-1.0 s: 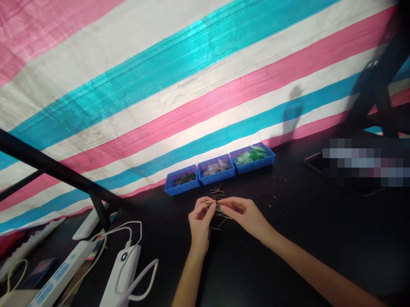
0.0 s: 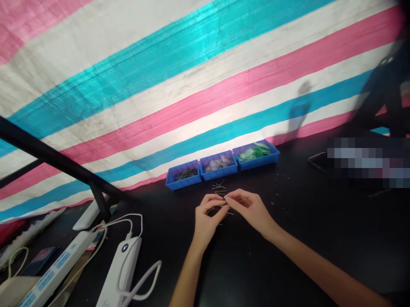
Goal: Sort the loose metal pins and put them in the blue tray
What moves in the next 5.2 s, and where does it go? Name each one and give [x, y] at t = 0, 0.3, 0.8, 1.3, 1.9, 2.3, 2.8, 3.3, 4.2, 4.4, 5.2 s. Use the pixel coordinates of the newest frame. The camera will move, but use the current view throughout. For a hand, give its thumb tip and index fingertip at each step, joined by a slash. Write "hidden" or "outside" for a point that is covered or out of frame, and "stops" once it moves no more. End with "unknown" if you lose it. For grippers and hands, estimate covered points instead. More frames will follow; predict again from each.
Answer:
thin metal pin: [226, 200] [226, 203] [224, 198] [183, 173] hidden hidden hidden hidden hidden hidden hidden
left hand: [228, 207]/[228, 203] [229, 208]/[230, 206] [224, 203]/[225, 201] [186, 175]/[180, 165] [204, 198]/[207, 193] [207, 202]/[208, 194] [215, 205]/[215, 195] [217, 210]/[221, 209] [225, 210]/[225, 207] [225, 211]/[226, 210] [222, 205]/[222, 206]
right hand: [227, 200]/[225, 200] [226, 203]/[223, 204] [228, 199]/[225, 202] [228, 200]/[225, 194] [219, 246]/[209, 242] [224, 227]/[215, 221] [229, 218]/[222, 209] [230, 215]/[224, 211] [228, 204]/[224, 198] [227, 206]/[222, 199] [225, 209]/[220, 205]

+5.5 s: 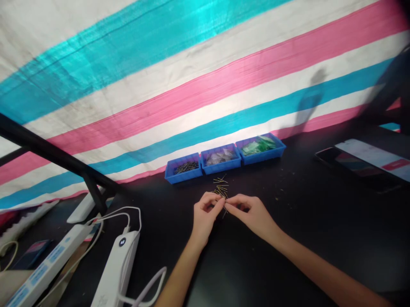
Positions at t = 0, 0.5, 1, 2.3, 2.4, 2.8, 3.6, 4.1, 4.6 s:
thin metal pin: [225, 200] [223, 200] [225, 198] [229, 200] [226, 198] [207, 191] hidden hidden hidden
left hand: [225, 201]/[224, 202] [222, 199]/[221, 202] [224, 202]/[224, 201] [229, 205]/[228, 204] [225, 201]/[224, 201] [207, 189]/[205, 184] [204, 189]/[207, 183] [199, 191]/[203, 187] [195, 192]/[199, 187]
right hand: [228, 205]/[224, 206] [227, 205]/[222, 210] [231, 199]/[228, 200] [232, 198]/[229, 200] [229, 201]/[227, 203] [224, 217]/[220, 216] [231, 214]/[228, 199] [236, 204]/[236, 203] [237, 206]/[235, 209]

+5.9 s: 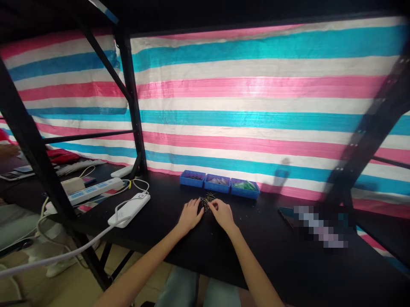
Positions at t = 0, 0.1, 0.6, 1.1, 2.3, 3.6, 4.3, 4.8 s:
thin metal pin: [208, 202] [210, 201] [211, 193] [202, 182] [203, 183] [205, 181] [214, 181] [211, 184]
left hand: [203, 208]/[202, 199] [203, 208]/[202, 199] [209, 208]/[213, 200] [201, 185]/[203, 181] [202, 184]/[203, 184] [211, 206]/[211, 206] [194, 188]/[191, 185] [184, 189]/[184, 190]
right hand: [211, 203]/[211, 207] [212, 201]/[212, 205] [211, 194]/[209, 197] [202, 183]/[200, 185] [205, 183]/[204, 184] [204, 180]/[204, 183] [215, 184]/[213, 183] [213, 187]/[211, 186]

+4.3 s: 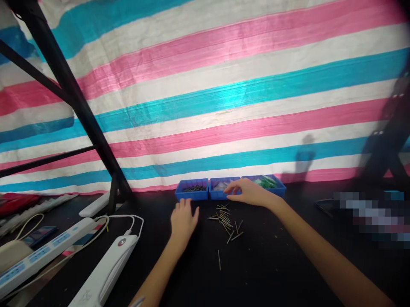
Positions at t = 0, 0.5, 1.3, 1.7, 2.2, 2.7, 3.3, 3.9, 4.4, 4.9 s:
thin metal pin: [225, 193] [222, 199] [212, 207] [215, 204] [215, 205] [211, 207] [210, 201] [209, 197] hidden hidden
left hand: [198, 207]/[193, 202] [185, 210]/[185, 212] [214, 207]/[218, 206] [216, 211]/[219, 212] [216, 210]/[218, 210] [211, 206]/[211, 207] [209, 205]/[209, 204] [190, 197]/[194, 196] [189, 199]/[194, 197] [189, 202]/[196, 199]
right hand: [228, 197]/[224, 196] [227, 203]/[223, 202] [215, 211]/[210, 208] [218, 201]/[215, 204] [216, 203]/[215, 205] [213, 212]/[213, 212] [213, 201]/[212, 202] [210, 197]/[209, 198] [208, 200]/[202, 190] [224, 259]/[213, 254]

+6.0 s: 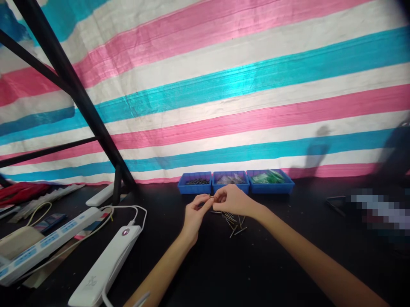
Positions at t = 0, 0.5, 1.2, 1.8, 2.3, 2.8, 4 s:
thin metal pin: [213, 200] [212, 196] [209, 200] [205, 193] [195, 187] hidden hidden
left hand: [213, 200]/[214, 200] [210, 198]/[211, 196] [208, 197]/[209, 199] [204, 196]/[207, 195] [183, 190]/[191, 190] [201, 201]/[203, 200] [224, 237]/[226, 233]
right hand: [215, 206]/[214, 207] [216, 196]/[214, 197] [214, 202]/[216, 204] [211, 189]/[212, 190] [201, 184]/[200, 179] [250, 198]/[246, 197] [242, 225]/[234, 224]

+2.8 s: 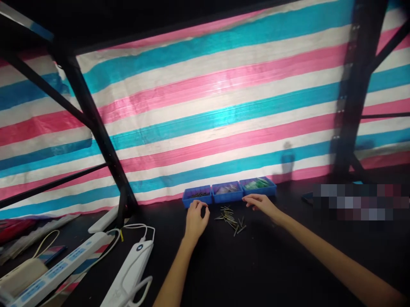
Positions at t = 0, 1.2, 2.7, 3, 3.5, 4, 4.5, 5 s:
left hand: [208, 208]/[209, 207] [231, 235]/[232, 232] [243, 231]/[244, 226] [238, 225]/[239, 224] [234, 217]/[235, 218] [235, 219]/[235, 221] [233, 218]/[234, 219] [233, 216]/[234, 218]
right hand: [246, 199]/[243, 201] [243, 223]/[236, 225] [237, 216]/[236, 219] [237, 220]/[236, 221] [238, 219]/[237, 221] [238, 224]/[237, 226] [238, 220]/[237, 224] [236, 218]/[235, 221]

